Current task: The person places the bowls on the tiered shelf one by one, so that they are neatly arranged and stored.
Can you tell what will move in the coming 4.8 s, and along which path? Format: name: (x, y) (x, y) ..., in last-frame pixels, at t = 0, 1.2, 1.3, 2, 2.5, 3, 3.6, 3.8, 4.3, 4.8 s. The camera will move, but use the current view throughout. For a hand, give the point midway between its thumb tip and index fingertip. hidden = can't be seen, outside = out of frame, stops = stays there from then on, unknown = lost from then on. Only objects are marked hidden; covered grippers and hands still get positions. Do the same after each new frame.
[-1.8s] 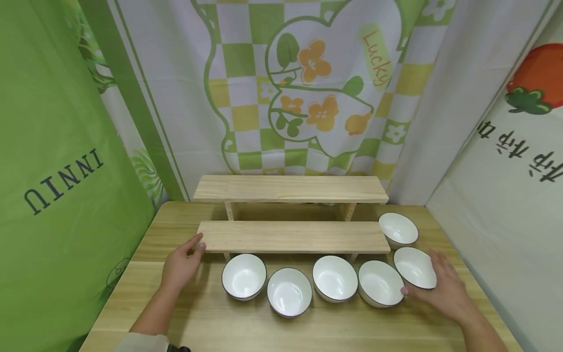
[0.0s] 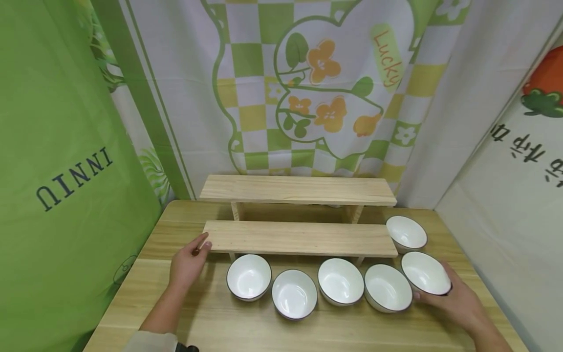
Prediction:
white bowl with dark rim: (426, 275) (433, 268) (432, 267) (420, 256) (410, 247) (397, 240) (375, 233) (368, 231) (354, 224) (342, 216)
right hand: (431, 274) (435, 269) (434, 268) (428, 256) (419, 246) (406, 238) (384, 231) (378, 228) (363, 222) (352, 213)

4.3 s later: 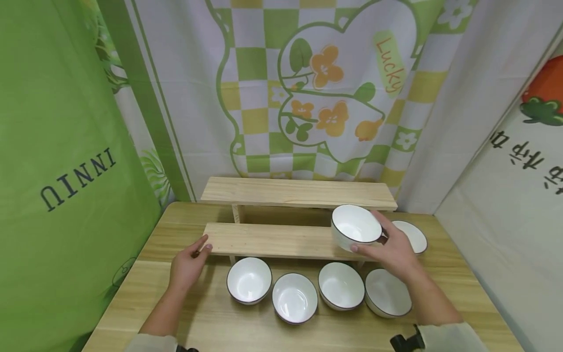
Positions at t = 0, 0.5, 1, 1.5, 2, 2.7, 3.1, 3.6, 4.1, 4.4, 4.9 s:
white bowl with dark rim: (355, 228) (344, 220) (331, 214) (321, 209) (310, 203) (291, 196) (283, 196) (274, 191) (268, 191) (266, 189) (262, 187)
right hand: (364, 225) (353, 217) (341, 212) (332, 207) (319, 201) (300, 195) (292, 193) (285, 190) (276, 190) (273, 190) (272, 187)

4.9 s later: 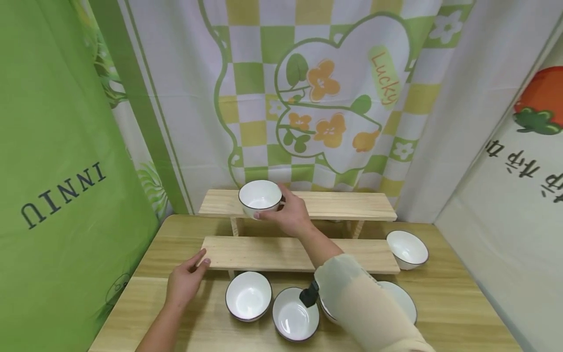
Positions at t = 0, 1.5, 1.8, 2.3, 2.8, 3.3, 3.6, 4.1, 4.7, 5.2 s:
right hand: (271, 198) (274, 193) (283, 192) (291, 194) (308, 198) (326, 205) (337, 206) (350, 210) (363, 217) (376, 223)

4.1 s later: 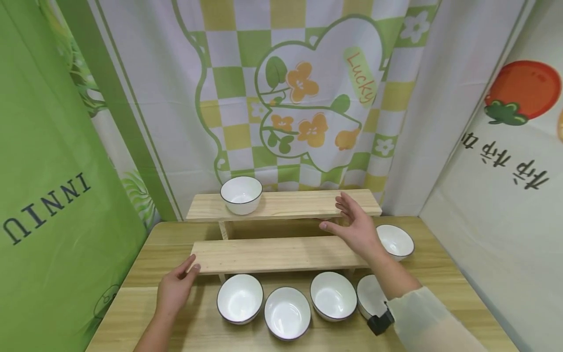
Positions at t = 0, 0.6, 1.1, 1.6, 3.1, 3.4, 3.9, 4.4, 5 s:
right hand: (335, 208) (347, 213) (361, 219) (372, 225) (398, 239) (399, 241) (400, 242) (401, 242) (408, 241)

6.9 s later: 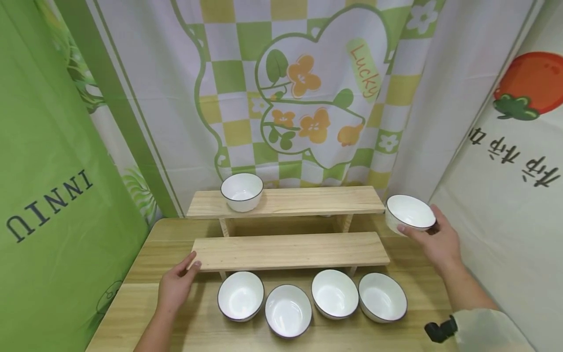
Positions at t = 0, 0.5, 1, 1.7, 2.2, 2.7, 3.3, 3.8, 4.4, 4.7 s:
white bowl with dark rim: (410, 215) (409, 208) (401, 203) (375, 199) (356, 197) (338, 196) (319, 194) (308, 194) (297, 192) (294, 191)
right hand: (419, 215) (421, 208) (411, 203) (386, 198) (367, 196) (348, 194) (328, 193) (318, 192) (308, 190) (304, 189)

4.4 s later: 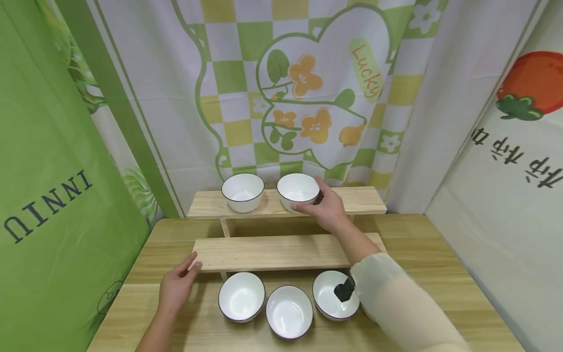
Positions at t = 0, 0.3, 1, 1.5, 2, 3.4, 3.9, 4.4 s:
right hand: (309, 190) (305, 189) (302, 188) (310, 190) (322, 193) (345, 215) (354, 226) (362, 236)

